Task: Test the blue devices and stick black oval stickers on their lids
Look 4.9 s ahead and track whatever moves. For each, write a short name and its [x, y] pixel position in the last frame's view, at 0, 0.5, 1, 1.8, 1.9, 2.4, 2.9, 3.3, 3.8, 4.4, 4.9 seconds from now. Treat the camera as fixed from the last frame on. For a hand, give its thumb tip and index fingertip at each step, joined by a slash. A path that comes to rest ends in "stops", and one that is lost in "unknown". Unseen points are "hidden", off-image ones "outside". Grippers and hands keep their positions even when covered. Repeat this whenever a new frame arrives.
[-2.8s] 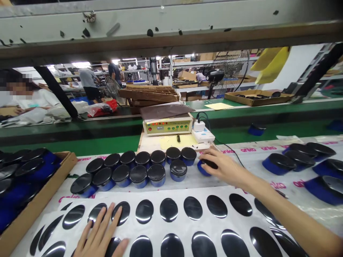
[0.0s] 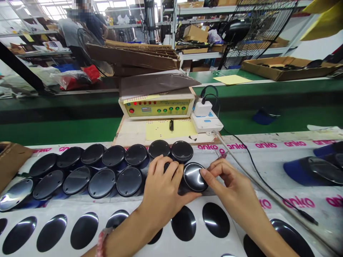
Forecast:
blue device with black lid: [265, 116] [265, 116] [265, 116] [265, 116] [265, 116] [265, 116] [265, 116] [265, 116] [265, 116] [237, 109] [292, 133]
black oval sticker: [196, 177] [194, 174] [189, 174] stops
black oval sticker: outside outside outside [213, 227] [202, 181] [163, 148] [164, 150] [163, 150] [163, 150] [161, 148] [161, 148]
left hand: [199, 188]/[186, 168] [198, 190]/[184, 170] [178, 203]/[183, 171] outside/[169, 242] [144, 245]/[159, 226] [155, 161]/[152, 128] [155, 160]/[154, 130] [154, 160]/[154, 131] [155, 161]/[154, 131] [159, 159]/[169, 143] [147, 156]/[160, 132]
right hand: [202, 169]/[212, 180] [196, 164]/[206, 174] [211, 199]/[208, 192] [221, 245]/[235, 254] [209, 193]/[220, 191] [161, 138]/[167, 143] [162, 141]/[169, 145] [164, 141]/[171, 146] [166, 141]/[172, 146] [230, 101]/[236, 99] [281, 137]/[284, 130]

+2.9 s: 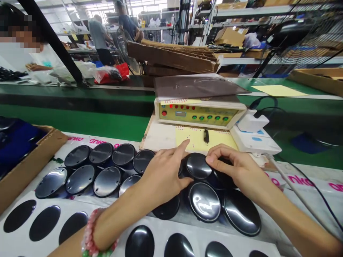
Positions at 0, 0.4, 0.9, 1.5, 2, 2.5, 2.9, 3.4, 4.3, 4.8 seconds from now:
blue device with black lid: [311, 145] [311, 145] [311, 145] [284, 134] [337, 164] hidden hidden hidden hidden hidden
black oval sticker: [140, 243] [140, 243] [140, 243] [140, 243] [140, 243] [140, 243] [156, 221] [179, 190] [168, 196] [167, 197]
left hand: [189, 177]/[194, 141] [188, 177]/[193, 142] [189, 178]/[192, 142] [198, 179]/[211, 161] [207, 185]/[219, 151] outside/[146, 252] outside/[143, 248] [166, 242]/[154, 183] [169, 220]/[153, 170] [168, 216]/[154, 170]
right hand: [206, 157]/[212, 164] [206, 157]/[213, 165] [206, 158]/[216, 166] [315, 121]/[321, 120] outside outside outside [177, 199]/[191, 198] [167, 187]/[175, 195] [169, 187]/[173, 194]

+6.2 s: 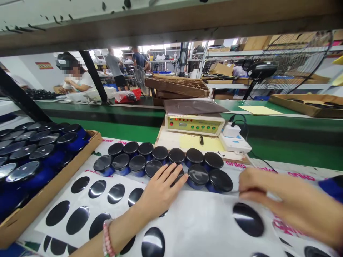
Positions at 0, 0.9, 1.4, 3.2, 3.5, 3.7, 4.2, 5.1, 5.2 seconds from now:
black oval sticker: [236, 194] [177, 154] stops
black oval sticker: hidden hidden hidden hidden [175, 161] [153, 161] [153, 167] stops
left hand: [176, 186]/[187, 175] [179, 183]/[177, 163] [179, 183]/[177, 163] [188, 227]/[178, 218] [155, 181]/[149, 160] [157, 182]/[150, 161] [157, 180]/[150, 161] [156, 178]/[150, 161] [156, 175]/[150, 159]
right hand: [242, 193]/[246, 198] [177, 142]/[181, 147] [179, 145]/[182, 150] unknown

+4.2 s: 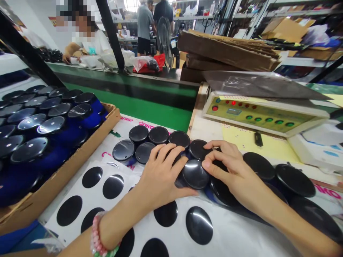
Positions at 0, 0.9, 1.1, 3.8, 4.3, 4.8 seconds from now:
black oval sticker: hidden hidden hidden hidden [230, 146] [213, 139]
left hand: [198, 192]/[188, 161] [197, 188]/[188, 161] [198, 186]/[189, 158] [166, 216]/[176, 222] [158, 163]/[156, 162] [162, 245]/[168, 228]

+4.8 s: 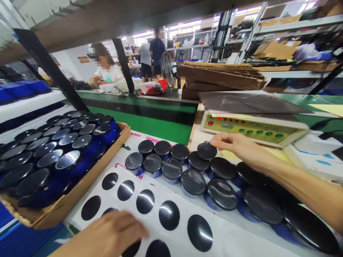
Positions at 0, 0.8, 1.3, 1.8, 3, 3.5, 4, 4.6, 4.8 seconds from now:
black oval sticker: [207, 150] [200, 159] [202, 156] [200, 158] [202, 162] [199, 162] stops
black oval sticker: [200, 233] [200, 233] [200, 233] [200, 233] [200, 233] [199, 237] [224, 219] [236, 190] [205, 168]
left hand: [164, 227]/[169, 217] [199, 176]/[191, 151] [183, 157]/[181, 152] [190, 168]/[191, 167] [206, 186]/[201, 160] [169, 232]/[179, 212] [168, 219]/[173, 200] [105, 253]/outside [114, 231]/[119, 205]
right hand: [209, 141]/[214, 147] [200, 149]/[208, 156] [204, 147]/[209, 153] [203, 149]/[208, 156] [204, 152]/[211, 159] [217, 253]/outside [243, 237]/[245, 250] [253, 202]/[262, 201] [205, 158]/[211, 165]

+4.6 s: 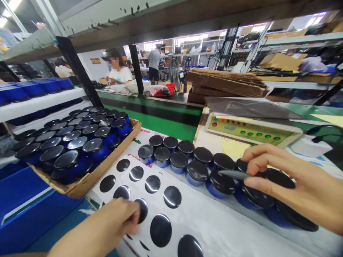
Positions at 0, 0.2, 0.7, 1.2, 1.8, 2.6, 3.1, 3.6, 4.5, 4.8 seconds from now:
black oval sticker: [235, 174] [209, 158] [180, 159] stops
black oval sticker: [190, 247] [190, 247] hidden hidden hidden [187, 254] [194, 210] [199, 172] [189, 150] [189, 151]
left hand: [123, 220]/[128, 232] [130, 204]/[136, 183] [183, 173]/[174, 155] [182, 171]/[174, 154] [182, 170]/[174, 154] [186, 179]/[180, 178] [172, 201]/[161, 204] [179, 160]/[177, 158] [188, 159]/[183, 140] [189, 159]/[182, 140]
right hand: [246, 176]/[254, 179] [211, 147]/[215, 154] [182, 148]/[186, 154] [183, 151]/[186, 156] [184, 152]/[187, 156] outside/[181, 251] outside [208, 171]/[212, 172] [188, 140]/[193, 144] [189, 141]/[193, 145]

